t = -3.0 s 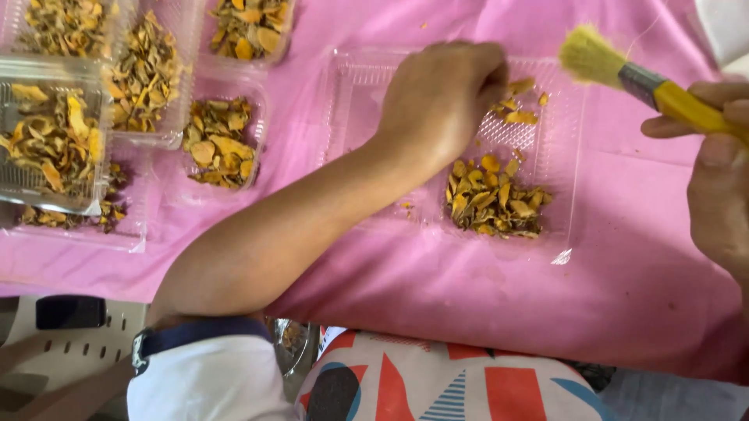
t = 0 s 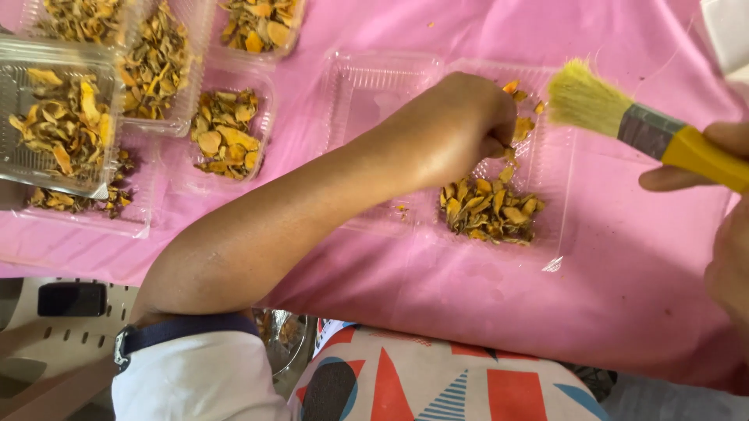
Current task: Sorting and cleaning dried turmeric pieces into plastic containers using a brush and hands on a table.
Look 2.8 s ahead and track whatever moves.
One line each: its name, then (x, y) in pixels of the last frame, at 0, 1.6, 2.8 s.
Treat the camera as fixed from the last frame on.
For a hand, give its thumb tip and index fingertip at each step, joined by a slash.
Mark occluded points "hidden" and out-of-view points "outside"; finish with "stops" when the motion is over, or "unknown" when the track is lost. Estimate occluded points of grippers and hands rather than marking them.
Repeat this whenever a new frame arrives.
yellow-handled paintbrush: (685, 146) hidden (627, 200)
left hand: (469, 144)/(484, 144) (471, 225)/(492, 227) (502, 133)/(502, 126)

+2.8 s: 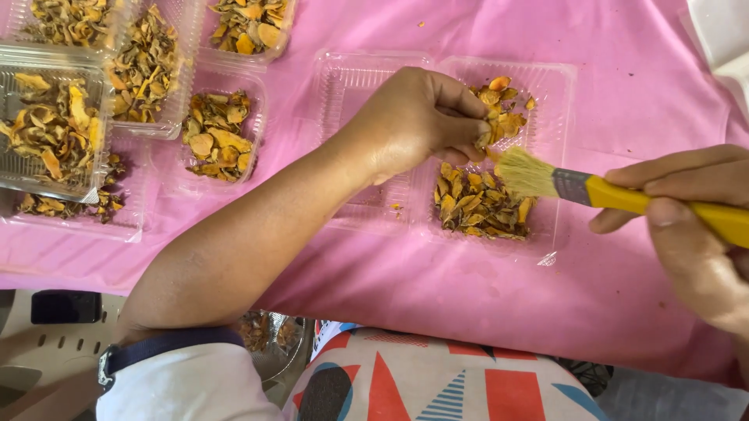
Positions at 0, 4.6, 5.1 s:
yellow-handled paintbrush: (614, 195) hidden (614, 151)
left hand: (491, 131)/(490, 125) (477, 99)/(479, 103) (454, 168)/(469, 182)

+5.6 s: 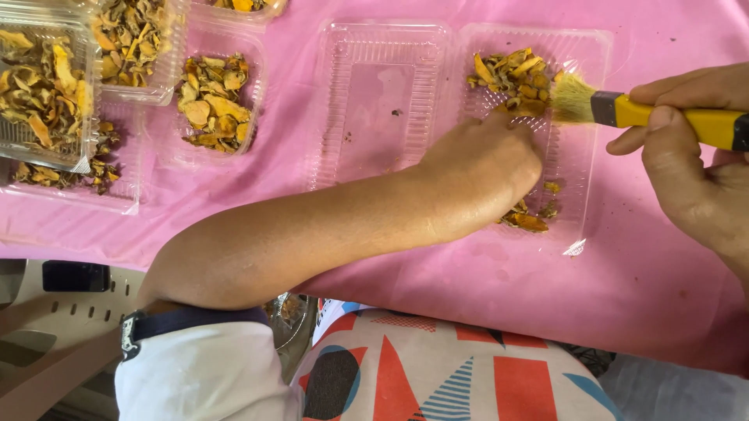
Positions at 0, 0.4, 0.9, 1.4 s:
yellow-handled paintbrush: (655, 115) (651, 115) (659, 118) (659, 193)
left hand: (475, 174)/(499, 181) (457, 176)/(464, 203) (452, 184)/(473, 188) (497, 160)/(521, 162)
right hand: (663, 105)/(647, 101) (668, 110)/(651, 102) (698, 116)/(680, 109) (690, 225)/(638, 187)

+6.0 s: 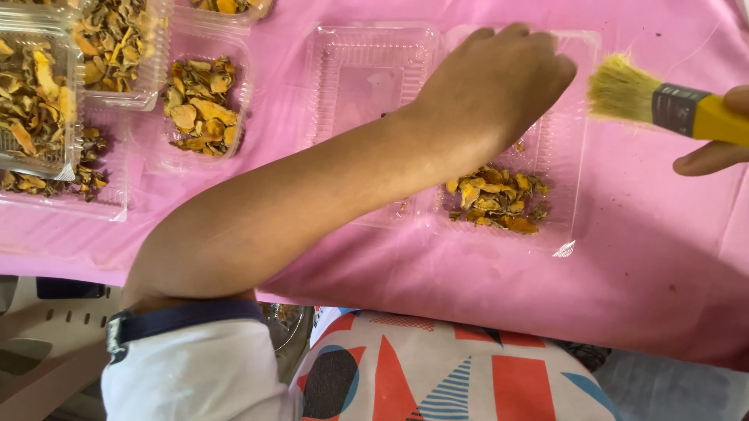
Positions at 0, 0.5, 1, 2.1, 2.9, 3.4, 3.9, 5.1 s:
yellow-handled paintbrush: hidden (676, 127) (693, 196) hidden (622, 164) (679, 40) (642, 16) (639, 170)
dried turmeric slice: hidden hidden (506, 148) (533, 89) hidden hidden hidden hidden
left hand: (502, 92)/(514, 111) (451, 193)/(468, 204) (490, 174)/(500, 160) (528, 109)/(540, 83) (508, 102)/(535, 82) (511, 145)/(493, 161) (471, 195)/(477, 204) (493, 135)/(528, 79)

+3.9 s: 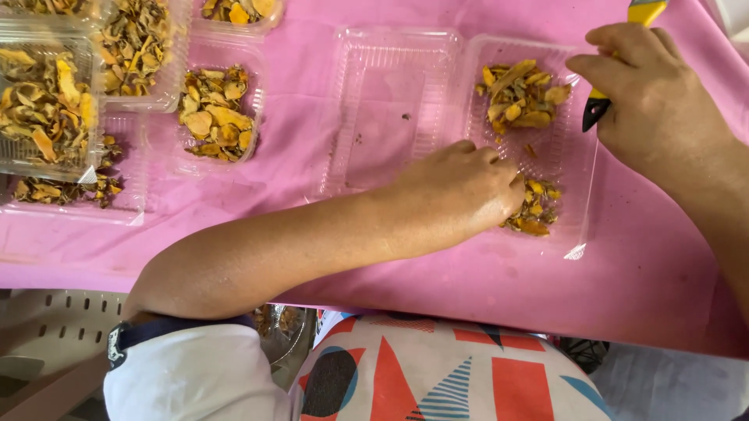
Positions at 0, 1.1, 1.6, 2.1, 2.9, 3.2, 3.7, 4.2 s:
yellow-handled paintbrush: (638, 21) (644, 164) (674, 148) (663, 144) (648, 139) (645, 139) (647, 142) hidden
left hand: (482, 194)/(488, 202) (503, 135)/(534, 81) (507, 107)/(533, 48) (518, 74)/(540, 88) (495, 189)/(501, 206) (472, 194)/(481, 214) (464, 196)/(475, 199) (495, 166)/(519, 160)
right hand: (626, 98)/(571, 63) (698, 188)/(660, 152) (720, 148)/(661, 138) unknown

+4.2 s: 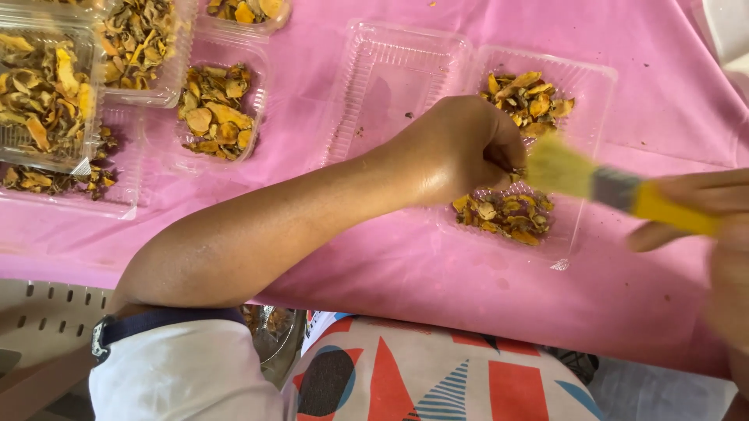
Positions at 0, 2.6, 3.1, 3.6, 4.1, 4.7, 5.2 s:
yellow-handled paintbrush: hidden hidden (609, 165) (608, 160) (579, 168) (594, 180) (596, 195)
open clear plastic clamshell container: (461, 140) (461, 140) (452, 144) (442, 155) (433, 164) stops
left hand: (493, 183)/(516, 179) (501, 180)/(507, 189) (451, 257)/(457, 268) (449, 275)/(464, 284) (458, 275)/(474, 285) stops

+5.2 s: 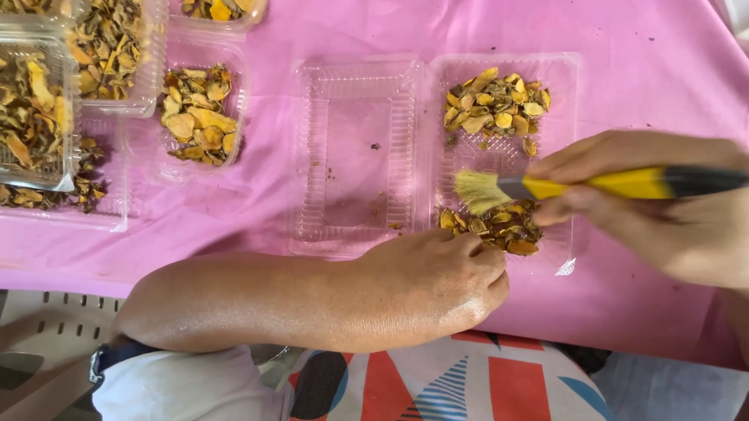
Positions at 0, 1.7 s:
yellow-handled paintbrush: (594, 185) (706, 166)
left hand: (450, 275)/(478, 282) (507, 165)/(520, 144)
right hand: (578, 178)/(549, 162) outside/(703, 149)

